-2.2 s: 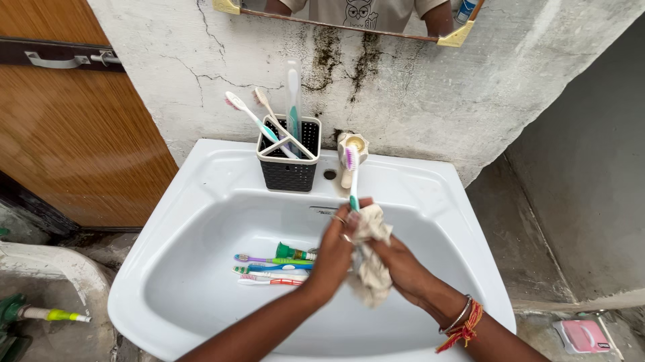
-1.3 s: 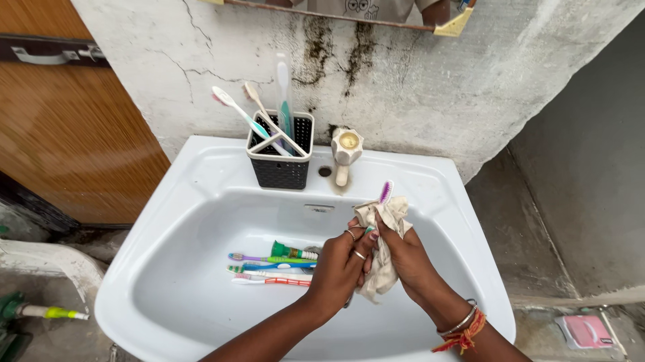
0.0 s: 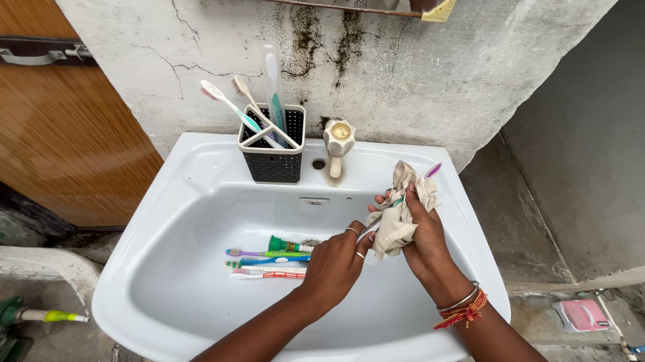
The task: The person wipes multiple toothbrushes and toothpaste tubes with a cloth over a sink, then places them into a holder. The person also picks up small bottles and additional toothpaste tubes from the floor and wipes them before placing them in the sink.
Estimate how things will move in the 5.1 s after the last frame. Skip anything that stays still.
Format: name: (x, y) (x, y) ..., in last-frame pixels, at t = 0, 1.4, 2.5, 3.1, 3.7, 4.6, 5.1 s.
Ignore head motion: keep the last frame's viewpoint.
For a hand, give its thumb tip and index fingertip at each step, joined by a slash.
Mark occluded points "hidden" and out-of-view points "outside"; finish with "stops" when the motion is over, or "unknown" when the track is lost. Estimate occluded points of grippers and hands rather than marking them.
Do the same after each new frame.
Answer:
off-white cloth: (400, 211) (360, 228) (337, 251) (340, 255) (344, 250) (350, 222) (341, 240)
white and teal toothbrush with purple bristles: (395, 204) (194, 111) (244, 125) stops
blue toothbrush: (275, 260) (275, 260) (275, 260) (294, 276) (283, 258) (282, 222) (287, 219)
left hand: (366, 240)/(358, 242) (176, 105)/(200, 104) (286, 253)/(292, 254) (289, 268)/(288, 254) (306, 235)/(298, 222) (302, 223)/(297, 216) (307, 228)/(302, 224)
right hand: (411, 190)/(394, 186) (357, 229)/(352, 208) (333, 256)/(326, 235) (338, 261)/(338, 240) (335, 243)/(329, 227) (347, 200)/(344, 202) (336, 235)/(326, 214)

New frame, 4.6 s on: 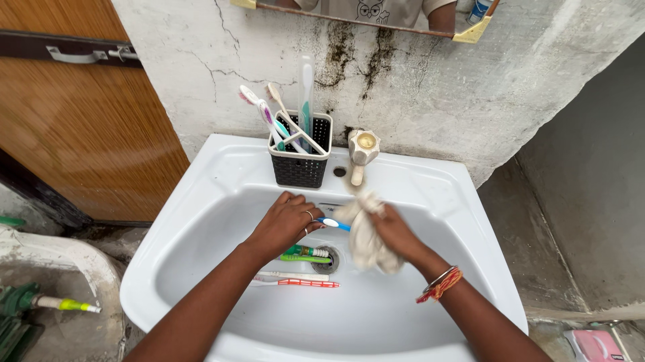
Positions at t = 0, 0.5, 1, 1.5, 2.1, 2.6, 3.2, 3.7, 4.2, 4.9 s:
off-white cloth: (369, 233) (359, 250) (417, 236) (367, 249) (415, 172) (353, 228) (349, 279) (345, 200) (411, 119) (369, 184)
blue toothbrush: (331, 223) (333, 226) (361, 206) (329, 184) (357, 203) (345, 189) (304, 196) (308, 195) (348, 113) (324, 151)
left hand: (322, 230)/(318, 223) (327, 236)/(323, 231) (330, 216)/(330, 207) (327, 197)/(328, 211) (347, 225)/(341, 233) (336, 210)/(342, 206) (299, 177)/(303, 184) (318, 200)/(312, 183) (288, 180)/(299, 174) (315, 199)/(312, 202)
right hand: (368, 211)/(364, 213) (355, 245)/(345, 224) (400, 218)/(402, 204) (354, 203)/(355, 218) (414, 163)/(417, 153) (343, 200)/(341, 197) (346, 276)/(329, 256) (337, 201)/(328, 171) (402, 93)/(403, 83) (354, 181)/(355, 166)

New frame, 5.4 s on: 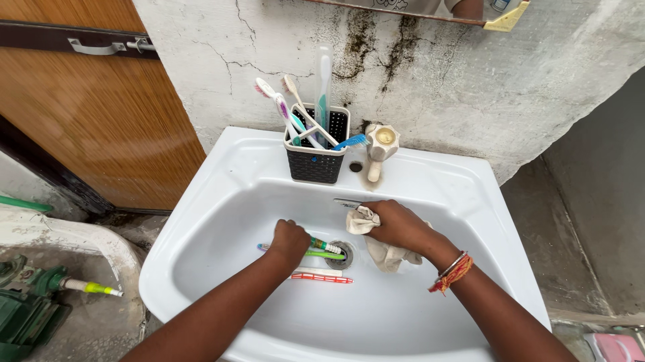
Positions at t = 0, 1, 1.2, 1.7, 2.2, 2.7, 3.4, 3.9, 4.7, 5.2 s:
off-white cloth: (379, 241) (353, 224) (338, 240) (350, 221) (348, 227) (350, 225) (355, 239) (355, 243) (363, 234) (349, 243)
purple and green toothbrush: (307, 252) (343, 240) (323, 227) (358, 223) (363, 231) (359, 230) (345, 241) (356, 237) (366, 231) (346, 228)
left hand: (291, 255)/(295, 249) (323, 233)/(322, 234) (317, 230)/(325, 225) (319, 201)/(321, 190) (333, 202)/(327, 205) (332, 193)/(324, 200) (332, 201)/(329, 202) (327, 198)/(328, 201) (339, 205)/(341, 199) (326, 189)/(329, 188)
right hand: (361, 230)/(361, 223) (350, 203)/(351, 199) (330, 257)/(325, 236) (344, 209)/(342, 216) (341, 219)/(333, 215) (345, 210)/(336, 207) (346, 211)/(334, 213) (341, 218)/(335, 216) (351, 201)/(343, 217) (338, 212)/(330, 226)

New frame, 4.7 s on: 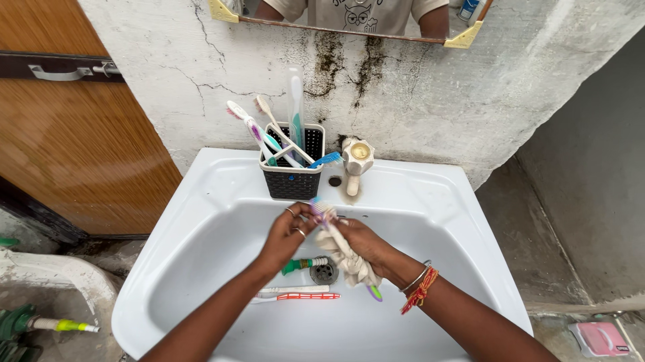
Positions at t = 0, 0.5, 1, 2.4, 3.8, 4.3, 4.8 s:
off-white cloth: (346, 251) (331, 262) (331, 257) (341, 274) (358, 220) (374, 246) (415, 196)
purple and green toothbrush: (347, 249) (326, 248) (313, 226) (293, 233) (329, 250) (322, 247) (360, 191)
left hand: (319, 224)/(321, 217) (305, 208)/(308, 207) (303, 207)/(311, 212) (284, 229)/(290, 229) (321, 258)/(330, 259) (317, 251)/(323, 246) (308, 238)/(302, 208)
right hand: (331, 219)/(324, 236) (319, 231)/(311, 246) (322, 234)/(311, 234) (317, 250)/(318, 260) (344, 223)/(346, 203) (353, 230)/(343, 210) (414, 165)/(404, 153)

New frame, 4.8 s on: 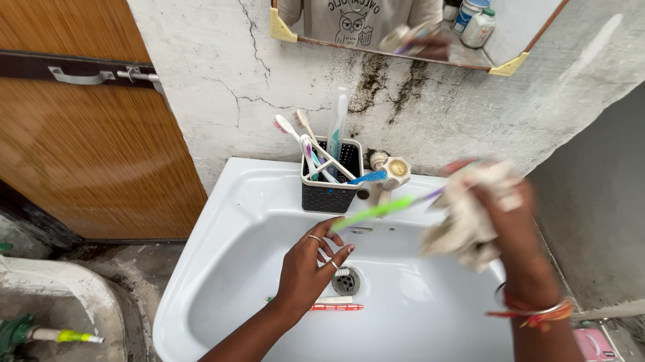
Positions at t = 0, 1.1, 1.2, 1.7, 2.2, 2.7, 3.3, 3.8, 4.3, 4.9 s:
off-white cloth: (469, 213) (429, 174) (444, 207) (400, 297) (373, 293) (390, 305) (381, 304) (382, 305) (389, 298) (381, 308)
purple and green toothbrush: (399, 204) (360, 147) stops
red and white toothbrush: (324, 307) (324, 307) (324, 307) (324, 307) (333, 295) (349, 288) (361, 283) (357, 283) (354, 265) (333, 252)
left hand: (352, 250)/(343, 219) (351, 279)/(346, 264) (344, 293)/(338, 279) (305, 311)/(319, 284) (313, 298)/(313, 289) (332, 283)/(328, 279) (343, 283)/(344, 279) (335, 275)/(345, 267) (339, 257)/(329, 241) (336, 244)/(342, 249)
right hand: (469, 183)/(457, 171) (427, 147)/(422, 116) (430, 175)/(427, 157) (382, 274)/(379, 260) (365, 281)/(368, 258) (372, 302)/(364, 286) (357, 284)/(345, 280) (355, 282)/(356, 288) (366, 272)/(359, 273) (357, 287)/(343, 282)

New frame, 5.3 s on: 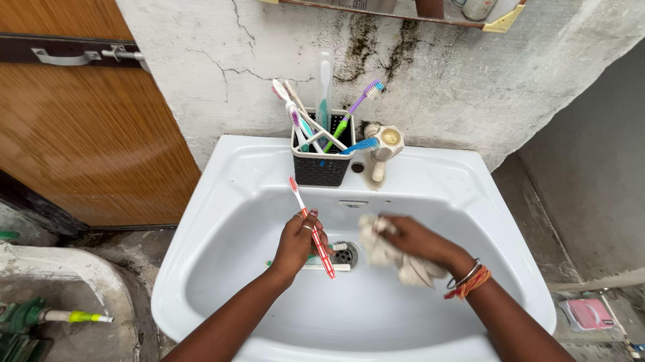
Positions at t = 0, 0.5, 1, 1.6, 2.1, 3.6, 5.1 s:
off-white cloth: (393, 253) (373, 260) (382, 245) (386, 235) (386, 255) (396, 143) (341, 226)
red and white toothbrush: (313, 229) (346, 263) (348, 242) (344, 241) (351, 246) (355, 122) (329, 119)
left hand: (312, 210)/(320, 229) (351, 255)/(353, 264) (353, 236)/(352, 255) (347, 228)/(334, 252) (352, 232)/(337, 257) (318, 207)/(337, 207) (333, 217)/(336, 209)
right hand: (379, 236)/(371, 229) (346, 231)/(343, 236) (362, 209)/(351, 219) (386, 192)/(363, 193) (371, 215)/(345, 203) (372, 111)/(369, 112) (341, 236)/(345, 198)

